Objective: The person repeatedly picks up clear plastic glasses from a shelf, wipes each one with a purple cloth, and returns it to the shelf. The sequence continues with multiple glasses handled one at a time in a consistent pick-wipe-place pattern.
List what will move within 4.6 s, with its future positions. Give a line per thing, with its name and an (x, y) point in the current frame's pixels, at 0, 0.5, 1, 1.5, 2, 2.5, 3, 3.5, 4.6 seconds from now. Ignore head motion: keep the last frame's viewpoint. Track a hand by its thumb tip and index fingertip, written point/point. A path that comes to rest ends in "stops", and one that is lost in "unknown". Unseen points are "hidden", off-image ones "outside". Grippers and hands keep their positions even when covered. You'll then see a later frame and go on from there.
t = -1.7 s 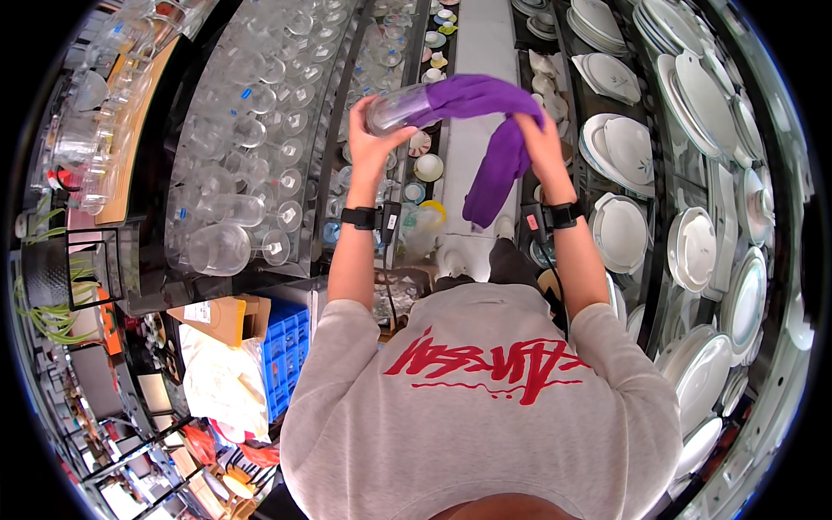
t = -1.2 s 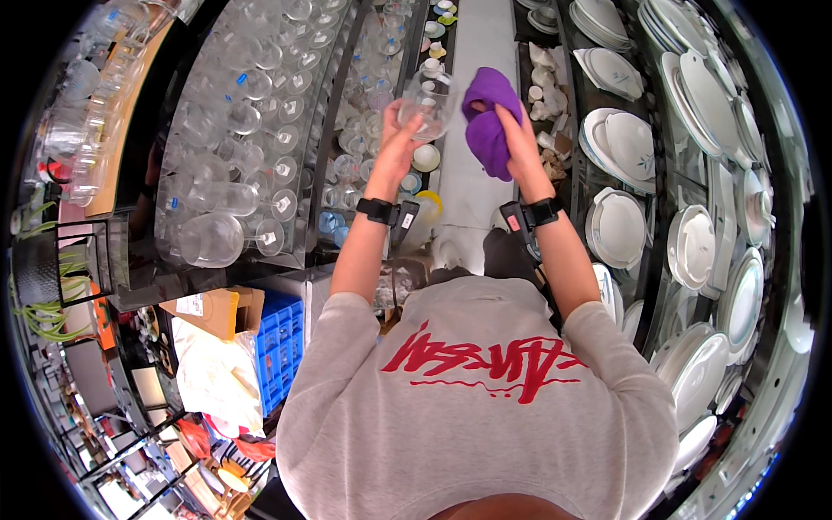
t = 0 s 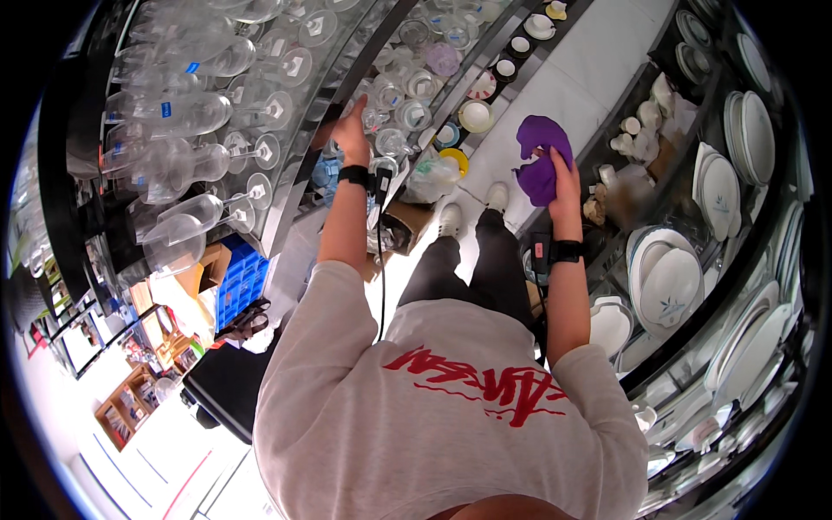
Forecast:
purple cloth: (542, 156) (554, 155) (568, 148) (565, 145) (561, 134) (556, 151) (559, 155) (563, 182) (597, 132)
short clear glass with blue sticker: hidden hidden hidden hidden (417, 89) (421, 90) (432, 88) (516, 79) (593, 112)
left hand: (364, 97)/(340, 93) (367, 78)/(349, 84) (380, 75)/(349, 84) (375, 72)/(358, 78) (428, 90)/(418, 84) (429, 94)/(420, 95) (443, 89)/(434, 89) (534, 99)/(524, 92) (584, 112)/(593, 110)
right hand: (554, 150)/(549, 143) (570, 148)/(566, 143) (584, 142)/(578, 139) (579, 138)/(574, 135) (577, 124)/(569, 122) (574, 142)/(569, 138) (586, 124)/(578, 136) (587, 158)/(574, 160) (602, 119)/(616, 104)

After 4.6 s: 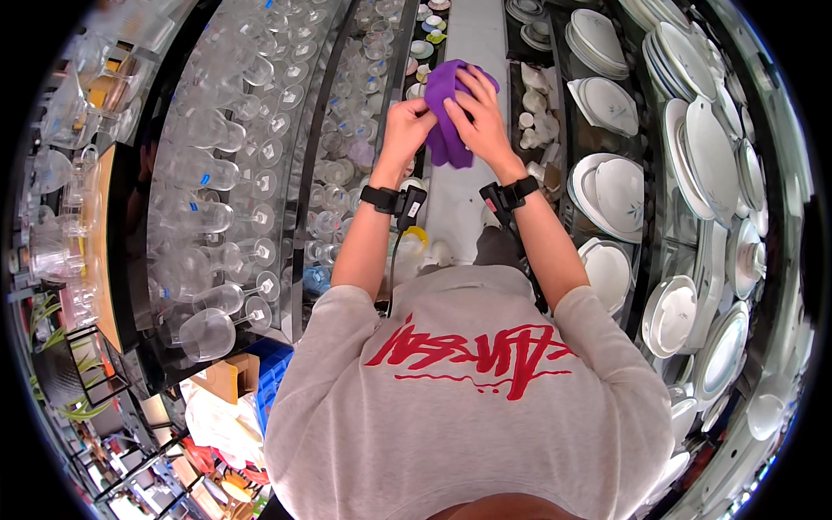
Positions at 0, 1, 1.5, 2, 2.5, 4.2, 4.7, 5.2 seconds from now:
purple cloth: (451, 114) (449, 154) (449, 156) (454, 146) (459, 159) (445, 123) (449, 134) (452, 134)
short clear glass with blue sticker: (443, 107) (457, 127) (428, 96) (451, 114) (439, 98) (414, 107) (401, 101) (420, 104)
left hand: (440, 111)/(445, 107) (437, 136)/(439, 131) (446, 105)/(409, 86) (449, 124)/(435, 86) (410, 96)/(434, 99) (408, 102)/(404, 97) (402, 100)/(386, 83) (415, 104)/(401, 81)
right hand: (447, 105)/(450, 93) (475, 99)/(449, 101) (456, 93)/(452, 83) (484, 100)/(450, 94) (484, 95)/(459, 92) (440, 133)/(448, 92) (455, 115)/(449, 97) (459, 114)/(464, 91)

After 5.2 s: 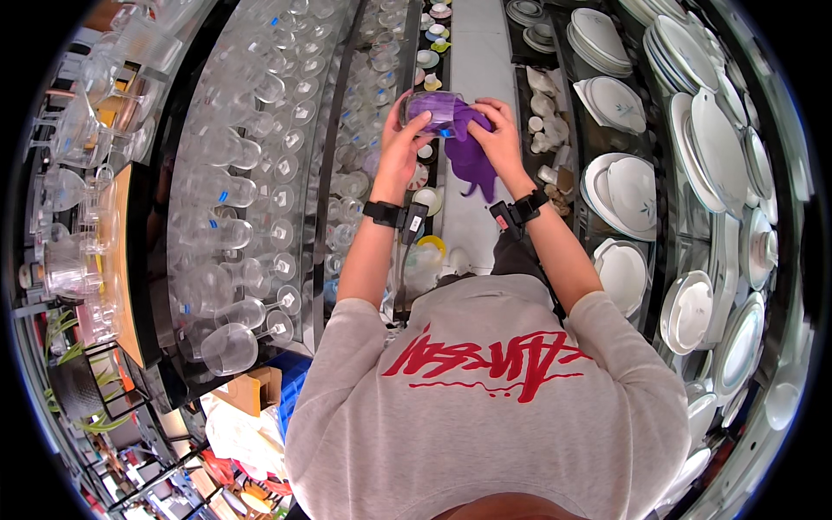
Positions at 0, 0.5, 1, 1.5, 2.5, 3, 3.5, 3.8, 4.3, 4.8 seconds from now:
purple cloth: (465, 143) (460, 146) (456, 143) (466, 144) (471, 154) (467, 131) (486, 110) (502, 99) (470, 187) (455, 188)
short clear glass with blue sticker: (432, 114) (430, 114) (426, 116) (433, 117) (432, 125) (432, 128) (407, 127) (414, 124) (437, 147) (415, 177)
left hand: (427, 115)/(412, 93) (435, 124)/(407, 89) (434, 133)/(408, 91) (439, 138)/(414, 91) (435, 137)/(414, 102) (421, 121)/(424, 116) (384, 120)/(403, 117) (384, 122)/(411, 118) (408, 142)/(427, 138) (408, 174)/(400, 169)
right hand: (470, 123)/(474, 99) (458, 119)/(462, 107) (455, 132)/(451, 113) (464, 132)/(459, 116) (464, 141)/(455, 119) (477, 135)/(462, 123) (531, 100)/(533, 84) (543, 109)/(552, 97) (465, 137)/(459, 135) (432, 170)/(434, 158)

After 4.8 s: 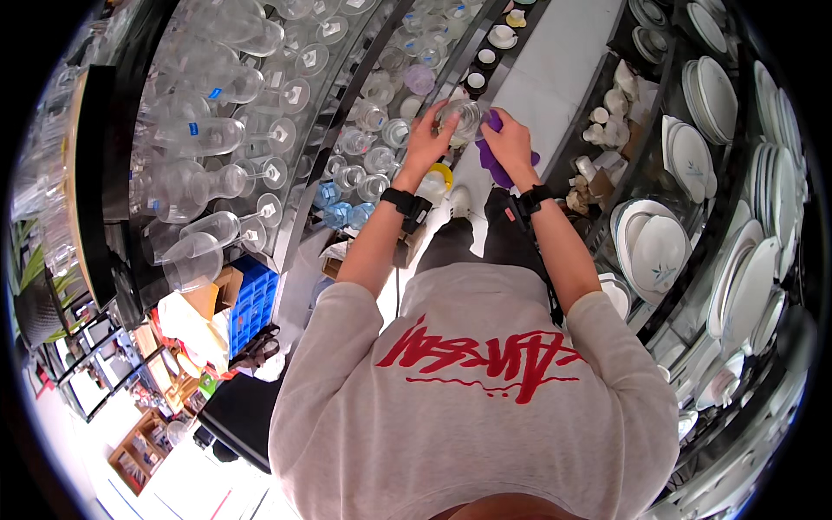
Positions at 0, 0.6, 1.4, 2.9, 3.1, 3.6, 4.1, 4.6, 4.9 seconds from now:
purple cloth: (498, 153) (497, 137) (531, 149) (536, 152) (541, 156) (535, 158) (528, 141) (549, 119) (573, 121)
short clear glass with blue sticker: (460, 121) (410, 103) (395, 100) (381, 86) (381, 85) (380, 80) (380, 80) hidden hidden
tall clear glass with blue sticker: hidden hidden hidden hidden hidden hidden (368, 105) (430, 72) (492, 51)
left hand: (455, 117)/(447, 104) (399, 111)/(392, 109) (403, 108)/(381, 118) (378, 103)/(367, 97) (383, 101)/(373, 101) (379, 100)/(372, 101) (383, 99)/(376, 99) (437, 88)/(427, 86) (487, 71)/(476, 68)
right hand: (483, 123)/(490, 110) (503, 102)/(509, 106) (547, 119)/(546, 125) (554, 126)/(552, 130) (556, 128)/(554, 133) (549, 130)/(549, 134) (551, 120)/(545, 123) (584, 102)/(574, 100) (598, 96)/(593, 101)

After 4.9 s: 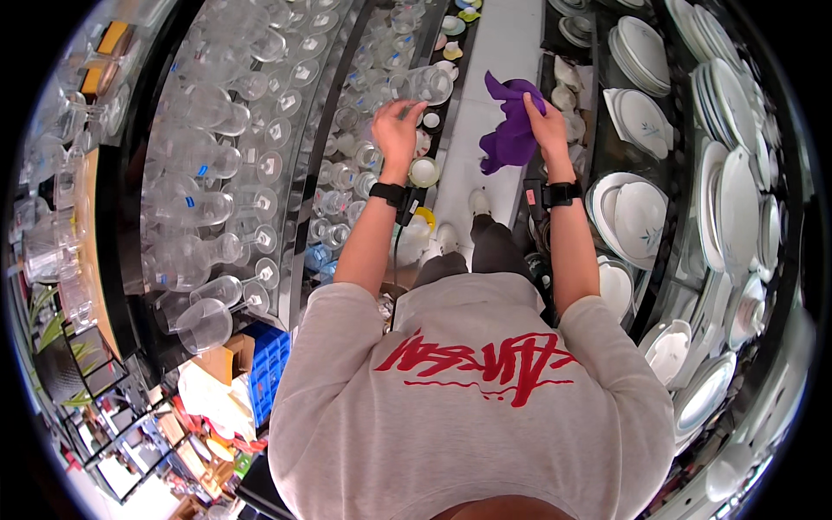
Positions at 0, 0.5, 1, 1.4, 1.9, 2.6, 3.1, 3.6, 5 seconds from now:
purple cloth: (512, 125) (550, 92) (506, 130) (512, 130) (495, 94) (539, 66) (540, 61) (532, 80) (496, 103)
tall clear glass with blue sticker: (422, 87) (472, 68) (509, 107) (490, 85) (508, 64) (509, 39) (510, 46) (475, 51) (437, 90)
left hand: (424, 106)/(414, 106) (460, 92)/(450, 86) (491, 118)/(490, 104) (476, 85)/(471, 80) (485, 46)/(486, 30) (505, 40)/(498, 32) (489, 45)/(501, 40) (438, 49)/(473, 51) (421, 73)/(405, 72)
right hand: (525, 94)/(525, 100) (571, 84)/(555, 63) (533, 76)/(507, 76) (520, 81)/(511, 67) (539, 50)/(504, 43) (557, 41)/(533, 29) (542, 47)/(532, 43) (565, 49)/(551, 34) (500, 97)/(517, 74)

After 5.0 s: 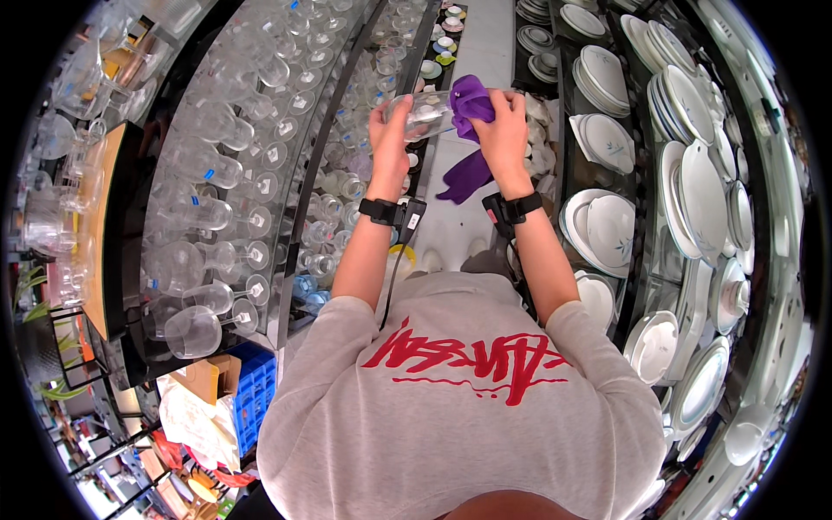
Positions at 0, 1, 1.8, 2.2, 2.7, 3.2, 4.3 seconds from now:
purple cloth: (471, 123) (468, 148) (474, 135) (483, 147) (472, 141) stops
tall clear glass with blue sticker: (420, 116) (422, 104) (415, 103) (427, 105) stops
left hand: (407, 99)/(392, 101) (418, 86)/(395, 82) (409, 86)/(389, 82) (421, 87)/(404, 80) (415, 84)/(397, 75) (419, 88)/(397, 76) (422, 90)/(404, 71)
right hand: (474, 118)/(488, 97) (464, 114)/(470, 97) (478, 126)/(483, 93) (478, 127)/(464, 100) (470, 120)/(475, 100) (471, 114)/(485, 91) (480, 117)/(478, 104)

